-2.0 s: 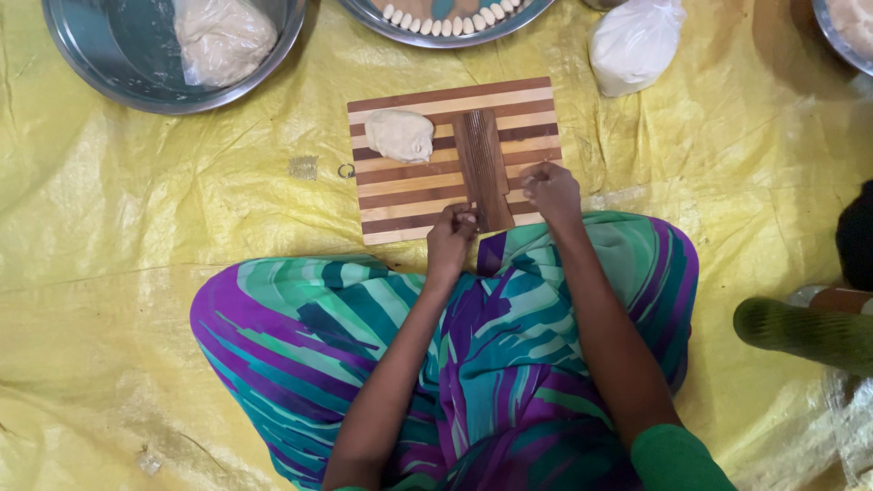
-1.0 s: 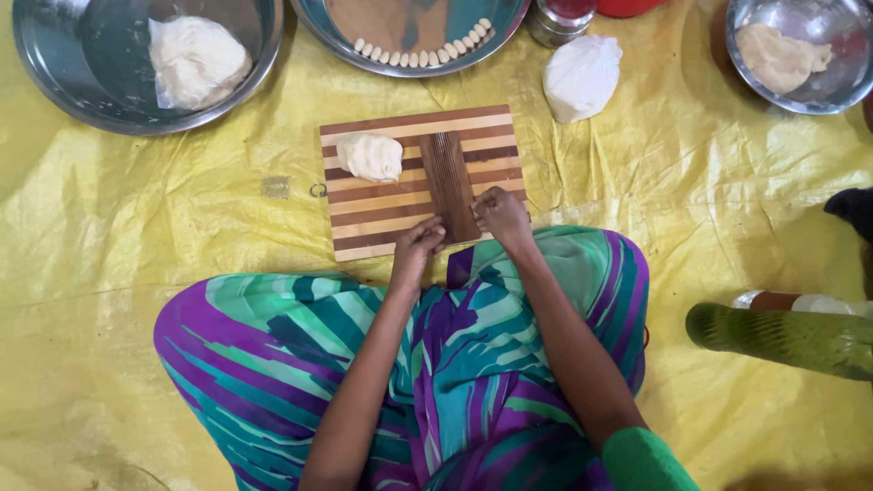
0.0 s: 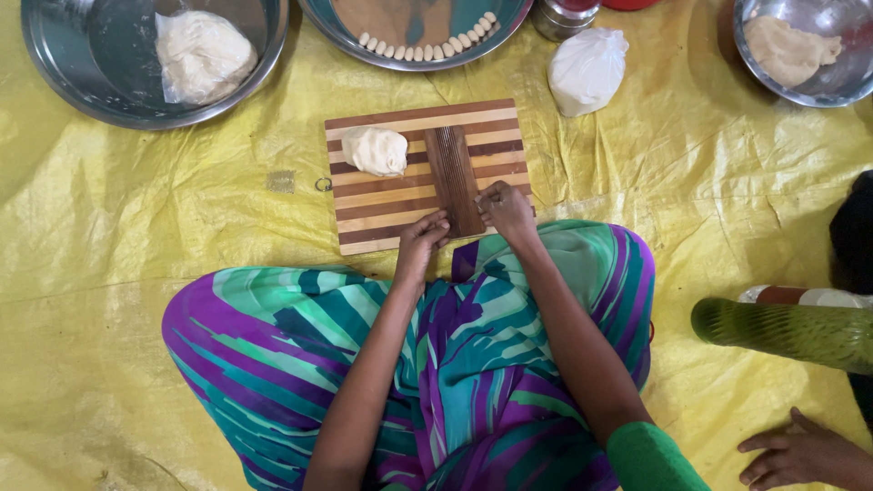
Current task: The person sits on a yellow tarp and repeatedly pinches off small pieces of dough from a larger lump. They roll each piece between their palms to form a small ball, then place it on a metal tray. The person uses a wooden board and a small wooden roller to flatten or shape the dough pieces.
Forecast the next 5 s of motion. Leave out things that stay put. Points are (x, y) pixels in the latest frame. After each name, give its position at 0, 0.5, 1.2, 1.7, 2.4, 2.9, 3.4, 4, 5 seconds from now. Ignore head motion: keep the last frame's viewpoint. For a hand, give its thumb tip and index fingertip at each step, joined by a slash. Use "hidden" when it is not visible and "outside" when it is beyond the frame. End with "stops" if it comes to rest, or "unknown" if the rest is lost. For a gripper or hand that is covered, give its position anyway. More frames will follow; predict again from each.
small piece of dough: hidden hidden (467, 204) (469, 199) (465, 195) (429, 140) (422, 139) (421, 139) (413, 97)
left hand: (444, 225)/(446, 212) (445, 226)/(446, 211) (447, 228)/(435, 215) (449, 226)/(438, 214) (450, 225)/(441, 212) (460, 220)/(457, 218) stops
right hand: (477, 197)/(482, 199) (478, 198)/(482, 200) (476, 200)/(475, 200) (478, 200)/(476, 199) (482, 204)/(480, 196) (458, 166)/(456, 155) (451, 161)/(452, 158) (455, 164)/(459, 144) (454, 124)/(451, 124)

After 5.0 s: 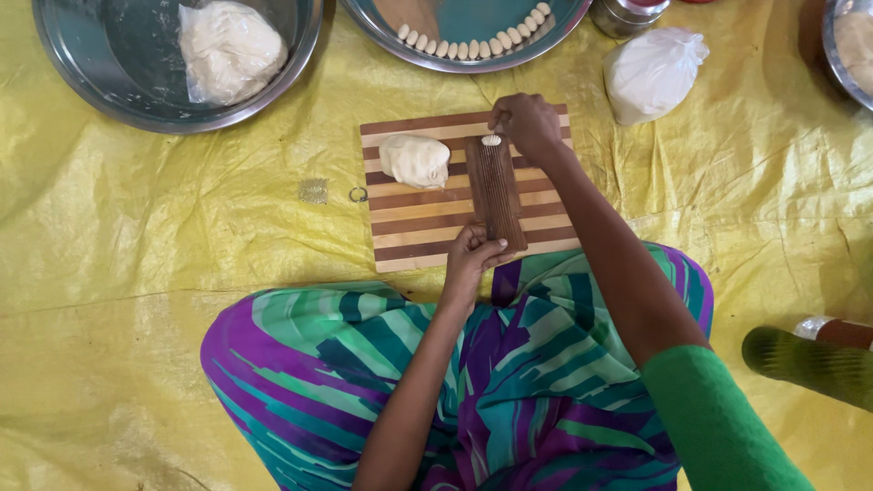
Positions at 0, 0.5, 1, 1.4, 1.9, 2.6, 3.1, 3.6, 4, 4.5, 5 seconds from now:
round steel tray with a row of shaped dough pieces: (465, 22) (465, 22) (465, 22) (465, 22) (465, 22) (465, 22) (457, 5) outside outside (461, 1) (478, 9)
small piece of dough: (491, 139) (494, 139) (528, 64) outside outside outside outside stops
left hand: (500, 240)/(494, 235) (503, 241)/(498, 235) (506, 253)/(499, 242) (512, 256)/(506, 246) stops
right hand: (497, 123)/(493, 121) (498, 143)/(492, 130) (546, 81)/(538, 75) outside (553, 7)/(552, 4) (562, 13)/(554, 5) (594, 12)/outside (522, 82)/(533, 73) (499, 114)/(512, 81) (517, 124)/(524, 98) (415, 115)/(449, 108)

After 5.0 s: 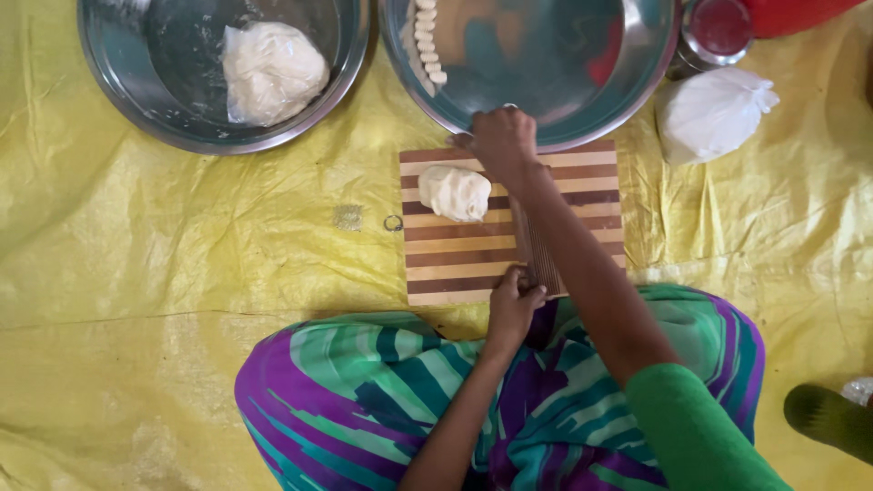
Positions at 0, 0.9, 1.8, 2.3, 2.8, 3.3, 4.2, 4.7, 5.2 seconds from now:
round steel tray with a row of shaped dough pieces: (529, 44) (488, 35) (618, 203) stops
left hand: (541, 287)/(536, 274) (538, 284)/(532, 274) (520, 270)/(524, 264) (528, 275)/(530, 266) (521, 268)/(524, 264) (529, 274)/(530, 262) (528, 273)/(527, 263) stops
right hand: (448, 142)/(484, 136) (465, 155)/(470, 148) (483, 207)/(486, 195) (483, 208)/(486, 202) (482, 203)/(487, 193) (483, 206)/(488, 202) (480, 215)/(489, 200) (492, 209)/(480, 196) (524, 257)/(533, 245)

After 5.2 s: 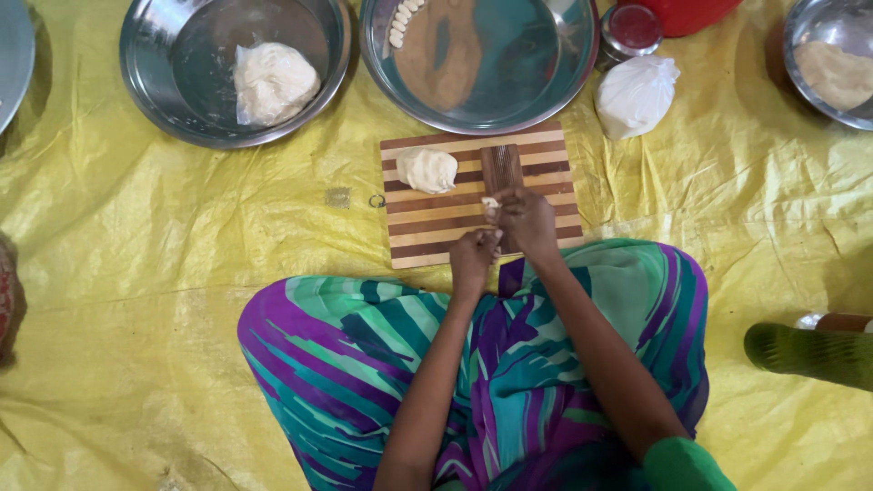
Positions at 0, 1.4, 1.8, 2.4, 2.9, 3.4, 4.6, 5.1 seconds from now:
left hand: (497, 235)/(495, 235) (437, 231)/(452, 192) (442, 223)/(461, 195) (421, 222)/(447, 188) (442, 224)/(466, 196) (429, 220)/(461, 193) (428, 217)/(454, 187) (426, 221)/(452, 189)
right hand: (487, 213)/(493, 202) (461, 219)/(484, 185) (436, 240)/(429, 211) (446, 263)/(444, 221) (450, 246)/(446, 211) (449, 242)/(451, 202) (459, 237)/(470, 194) (457, 244)/(463, 199)

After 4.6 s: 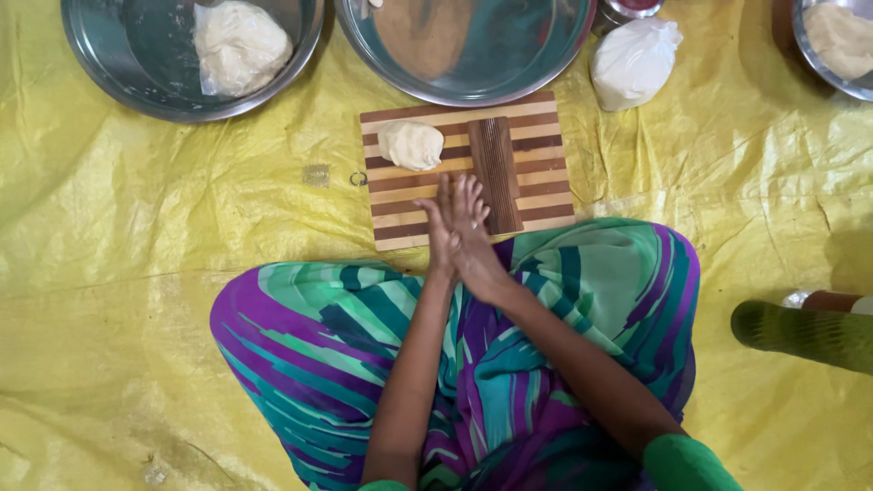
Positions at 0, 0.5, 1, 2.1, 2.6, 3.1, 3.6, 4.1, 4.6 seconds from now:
ridged wooden shaping paddle: (495, 175) (495, 175) (495, 175) (495, 175) (495, 175) (495, 175) (483, 190) (483, 199) (491, 225)
small piece of dough: hidden hidden hidden hidden (539, 171) (527, 188) (517, 202) (517, 212) hidden
left hand: (418, 203)/(446, 168) (416, 207)/(445, 170) (433, 187)/(411, 169) outside (463, 247)/(461, 251) (488, 249)/(481, 238) (494, 243)/(489, 235) (494, 246)/(477, 243) (496, 272)/(483, 263)
right hand: (452, 230)/(464, 180) (449, 238)/(456, 185) (461, 248)/(450, 245) (485, 243)/(476, 244) (541, 173)/(535, 164) (531, 191)/(529, 186) (520, 198)/(520, 195) (525, 206)/(520, 205) (522, 228)/(524, 229)

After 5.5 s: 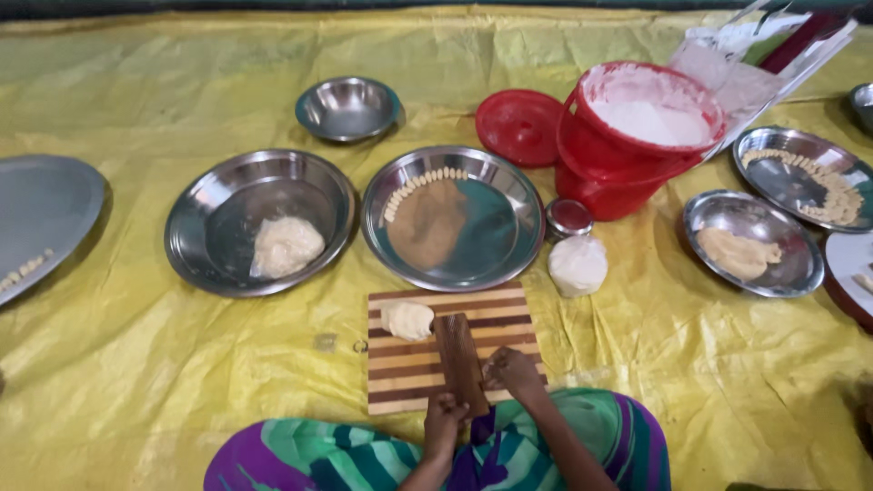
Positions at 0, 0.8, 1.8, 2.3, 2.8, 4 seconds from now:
ridged wooden shaping paddle: (461, 364) (460, 359) (463, 356) (462, 358) (466, 359) (483, 368)
small piece of dough: hidden (456, 338) (461, 339) (457, 330) (457, 316) (409, 243)
left hand: (469, 401)/(458, 395) (472, 393)/(463, 401) (474, 391)/(469, 397) (474, 393)/(467, 401) (478, 395)/(473, 400) (502, 415)/(487, 416)
right hand: (491, 366)/(491, 367) (460, 340)/(451, 332) (467, 330)/(465, 311) (461, 320)/(462, 304) (465, 303)/(457, 303) (419, 245)/(416, 238)

